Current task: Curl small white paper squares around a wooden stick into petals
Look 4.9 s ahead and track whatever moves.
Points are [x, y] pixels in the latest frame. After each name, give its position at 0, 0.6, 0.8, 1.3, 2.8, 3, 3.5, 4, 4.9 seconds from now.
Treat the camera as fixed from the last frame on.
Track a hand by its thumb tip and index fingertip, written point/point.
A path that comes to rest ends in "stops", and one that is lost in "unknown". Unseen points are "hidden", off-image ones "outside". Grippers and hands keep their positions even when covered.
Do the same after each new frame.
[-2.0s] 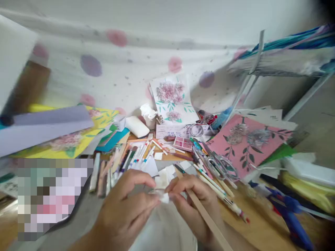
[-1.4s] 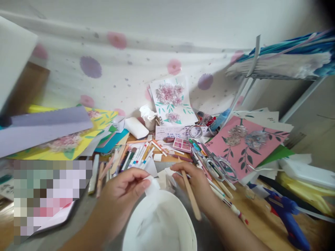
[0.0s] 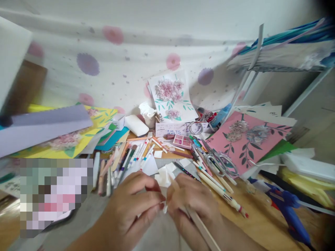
flat wooden stick: [196, 218] [201, 213] [197, 217] [205, 213] [203, 216] [201, 223] [215, 199] [214, 199] [215, 197]
small white paper square: [165, 206] [166, 199] [163, 198] [157, 206] [153, 190] [151, 188] [157, 193] [158, 193] [159, 195]
left hand: [155, 199]/[164, 210] [157, 199]/[162, 206] [166, 216]/[166, 197] [160, 204]/[164, 206] [148, 196]/[154, 214] [152, 190]/[152, 209] [154, 194]/[151, 216] [156, 198]/[159, 211] [155, 197]/[161, 209]
right hand: [172, 204]/[174, 221] [177, 191]/[175, 201] [175, 202]/[172, 214] [181, 195]/[173, 184] [172, 217]/[164, 213] [170, 226]/[162, 222] [181, 204]/[173, 200] [176, 200]/[169, 201] [177, 199]/[170, 200]

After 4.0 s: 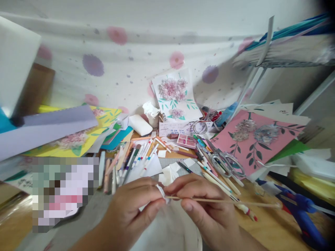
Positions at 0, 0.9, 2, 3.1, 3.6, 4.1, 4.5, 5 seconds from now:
flat wooden stick: [222, 202] [223, 199] [222, 199] [222, 178] [219, 177] [218, 184] [217, 185] [218, 196]
left hand: [160, 199]/[164, 212] [160, 197]/[166, 210] [160, 197]/[166, 210] [155, 193]/[151, 214] [156, 191]/[154, 207] [157, 193]/[151, 206] [159, 191]/[155, 206] [159, 192]/[157, 206]
right hand: [182, 202]/[175, 202] [183, 200]/[176, 201] [181, 201]/[177, 202] [186, 176]/[180, 181] [187, 179]/[187, 181] [184, 190]/[181, 192] [186, 191]/[183, 189] [183, 198]/[178, 198]

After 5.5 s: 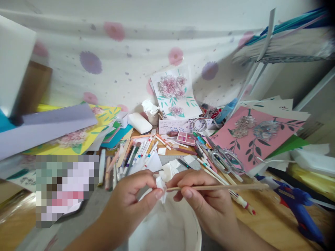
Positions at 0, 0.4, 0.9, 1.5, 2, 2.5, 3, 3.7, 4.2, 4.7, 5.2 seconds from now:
flat wooden stick: [218, 188] [218, 189] [219, 191] [221, 193] [219, 199] [217, 186] [217, 174] [221, 167] [220, 180] [218, 176] [219, 166]
small white paper square: [161, 189] [161, 189] [161, 189] [161, 188] [162, 186] [162, 186] [164, 183] [165, 183] [165, 190] [164, 189] [171, 185]
left hand: [159, 186]/[157, 200] [159, 187]/[156, 201] [157, 186]/[154, 199] [159, 184]/[154, 203] [159, 184]/[157, 203] [159, 182]/[156, 203] [156, 182]/[153, 200] [149, 186]/[149, 202] [158, 189]/[158, 204] [153, 188]/[154, 202] [153, 196]/[151, 209]
right hand: [182, 190]/[178, 196] [181, 192]/[177, 192] [180, 194]/[177, 193] [180, 195]/[175, 192] [176, 197]/[169, 196] [178, 189]/[174, 188] [185, 177]/[183, 176] [194, 170]/[193, 173] [183, 184]/[180, 186] [185, 181]/[182, 183] [194, 171]/[193, 172]

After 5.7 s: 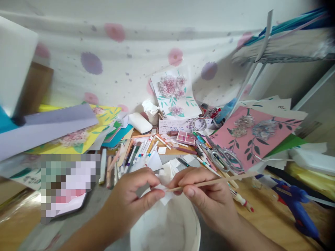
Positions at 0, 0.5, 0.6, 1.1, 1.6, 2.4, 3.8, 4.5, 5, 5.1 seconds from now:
flat wooden stick: [215, 181] [218, 187] [218, 188] [216, 190] [214, 190] [214, 192] [213, 190] [216, 187] [219, 185] [217, 187]
small white paper square: [164, 194] [159, 199] [158, 199] [158, 200] [157, 201] [156, 201] [157, 200] [161, 196] [165, 183] [163, 187]
left hand: [162, 189]/[158, 197] [157, 191]/[160, 201] [157, 191]/[159, 200] [157, 193]/[156, 204] [156, 193]/[154, 205] [155, 194]/[153, 204] [157, 193]/[158, 204] [163, 189]/[157, 202] [144, 173]/[144, 187] [154, 183]/[157, 192]
right hand: [186, 190]/[182, 185] [184, 197]/[182, 190] [184, 198]/[181, 191] [179, 199]/[176, 195] [178, 199]/[175, 196] [178, 202]/[175, 197] [176, 198]/[172, 197] [178, 194]/[174, 196] [181, 184]/[176, 188] [179, 187]/[173, 192]

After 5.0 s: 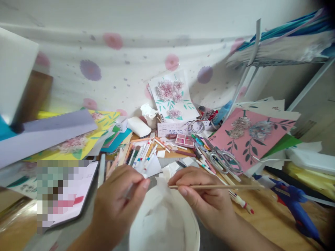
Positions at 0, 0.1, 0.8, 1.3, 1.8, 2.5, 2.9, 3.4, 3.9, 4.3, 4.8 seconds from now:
flat wooden stick: [216, 187] [214, 189] [216, 172] [204, 181] [206, 181] [211, 187] [211, 200] [210, 200] [212, 201] [214, 203] [215, 197]
small white paper square: [163, 187] [162, 191] [163, 189] [153, 203] [156, 192] [155, 191] [152, 188] [153, 190] [155, 192] [156, 193] [160, 192]
left hand: [143, 177]/[143, 191] [153, 187]/[155, 197] [150, 184]/[148, 199] [153, 199]/[162, 204] [161, 195]/[160, 189] [159, 184]/[156, 196] [153, 176]/[153, 205] [155, 179]/[156, 209] [158, 183]/[158, 209] [158, 184]/[152, 204] [153, 188]/[154, 201]
right hand: [179, 188]/[173, 191] [177, 191]/[171, 195] [184, 176]/[179, 181] [181, 208]/[179, 211] [183, 193]/[181, 191] [180, 194]/[177, 190] [177, 205]/[170, 194] [175, 205]/[170, 194] [174, 205]/[164, 203] [174, 205]/[164, 205] [174, 196]/[167, 197]

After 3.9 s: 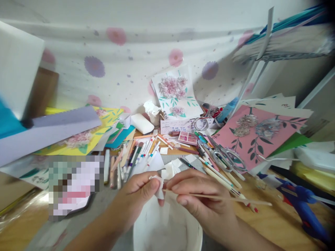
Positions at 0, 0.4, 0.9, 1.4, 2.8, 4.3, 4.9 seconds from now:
flat wooden stick: [217, 197] [219, 199] [220, 193] [217, 194] [215, 181] [216, 184] [216, 185]
small white paper square: [158, 187] [160, 188] [163, 187] stops
left hand: [162, 178]/[161, 204] [162, 179]/[156, 199] [156, 183]/[158, 195] [161, 188]/[161, 194] [161, 186]/[159, 198] stops
right hand: [178, 200]/[168, 197] [178, 200]/[168, 199] [178, 192]/[170, 192] [176, 192]/[169, 193] [183, 188]/[178, 183] [182, 191]/[176, 191] [182, 190]/[176, 191]

